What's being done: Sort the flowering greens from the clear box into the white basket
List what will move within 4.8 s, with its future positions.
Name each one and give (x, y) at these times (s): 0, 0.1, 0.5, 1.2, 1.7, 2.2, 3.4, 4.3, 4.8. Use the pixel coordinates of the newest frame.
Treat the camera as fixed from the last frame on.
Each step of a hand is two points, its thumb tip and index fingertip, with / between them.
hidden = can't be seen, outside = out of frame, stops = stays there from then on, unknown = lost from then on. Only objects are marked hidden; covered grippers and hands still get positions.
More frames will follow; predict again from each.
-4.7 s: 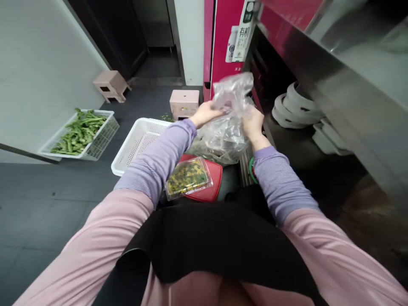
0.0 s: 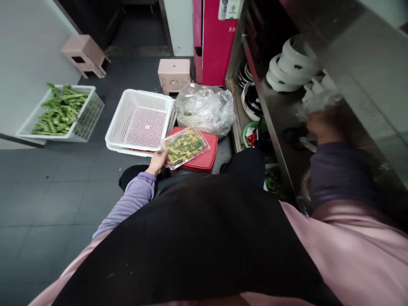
small crumpled clear plastic bag: hidden (331, 124) (317, 137) stops
left hand: (170, 150)/(169, 153) (172, 151)/(172, 154) (184, 159)/(184, 165) (171, 162)/(171, 160) (172, 160)/(171, 158) (172, 159)/(171, 156) (189, 165)/(187, 153) (193, 157)/(195, 147) unknown

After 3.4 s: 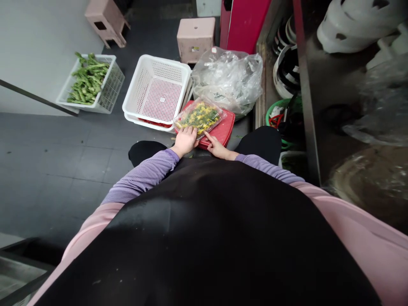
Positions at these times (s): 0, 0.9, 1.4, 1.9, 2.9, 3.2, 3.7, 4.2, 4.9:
clear hinged box of flowering greens: (200, 119) (200, 117) (203, 125) (201, 126) (204, 117) (204, 114) stops
left hand: (197, 141)/(197, 129) (203, 133)/(205, 122) unknown
right hand: (209, 148)/(204, 132) (211, 143)/(204, 133) (206, 141)/(208, 139) (220, 125)/(218, 121) (203, 137)/(202, 137) (200, 147)/(199, 147) (201, 147)/(199, 147) (209, 135)/(210, 132) (212, 99)/(211, 104)

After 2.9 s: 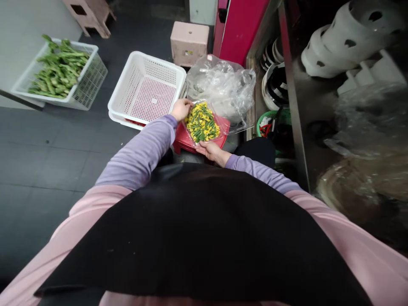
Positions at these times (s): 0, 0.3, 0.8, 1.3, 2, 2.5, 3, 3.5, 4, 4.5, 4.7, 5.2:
small green leaf: hidden hidden hidden hidden hidden hidden hidden hidden (206, 116) (214, 114) (230, 103) (240, 101)
left hand: (188, 111)/(190, 109) (190, 134)/(192, 133) (190, 129)/(190, 128) (187, 142)/(185, 143) (204, 117)/(204, 123) (197, 127)/(196, 128) (202, 124)/(201, 126) (197, 136)/(198, 132) (202, 120)/(199, 119) (197, 134)/(193, 135) (196, 132)/(194, 133) (209, 124)/(208, 124)
right hand: (200, 143)/(199, 143) (197, 153)/(196, 153) (196, 153)/(195, 153) (206, 141)/(207, 138) (210, 106)/(209, 111) (205, 122)/(205, 122) (205, 127)/(202, 126) (214, 118)/(214, 114) (204, 126)/(206, 125) (211, 121)/(215, 122) (223, 113)/(228, 112) unknown

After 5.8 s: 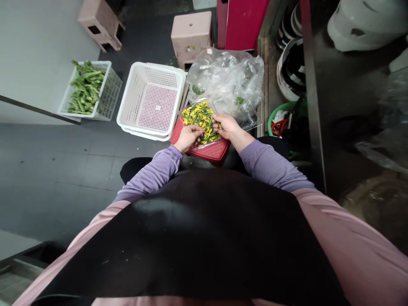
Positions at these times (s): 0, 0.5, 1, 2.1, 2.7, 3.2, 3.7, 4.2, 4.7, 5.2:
handful of yellow flowering sprigs: (218, 126) (216, 128) (212, 128) (217, 127) (206, 129) (204, 131) (220, 125) (207, 126) (210, 125) (218, 127)
right hand: (211, 115)/(214, 118) (209, 121)/(214, 121) (206, 118)/(209, 123) (211, 116)/(213, 119) (203, 134)/(202, 133) (204, 135)/(201, 135) (209, 112)/(212, 118) (204, 132)/(205, 130) (206, 132)/(205, 129) (206, 115)/(211, 118)

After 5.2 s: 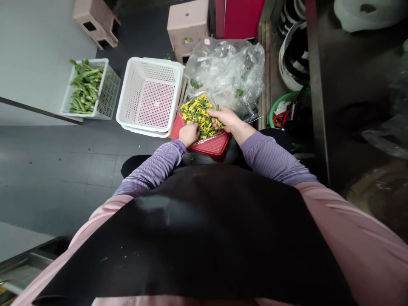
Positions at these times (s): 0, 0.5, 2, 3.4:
left hand: (198, 132)/(199, 130) (202, 125)/(202, 126) (208, 125)/(204, 128) (199, 130)/(198, 128)
right hand: (204, 109)/(210, 112) (202, 118)/(206, 118) (199, 119)/(206, 117) (207, 114)/(210, 114)

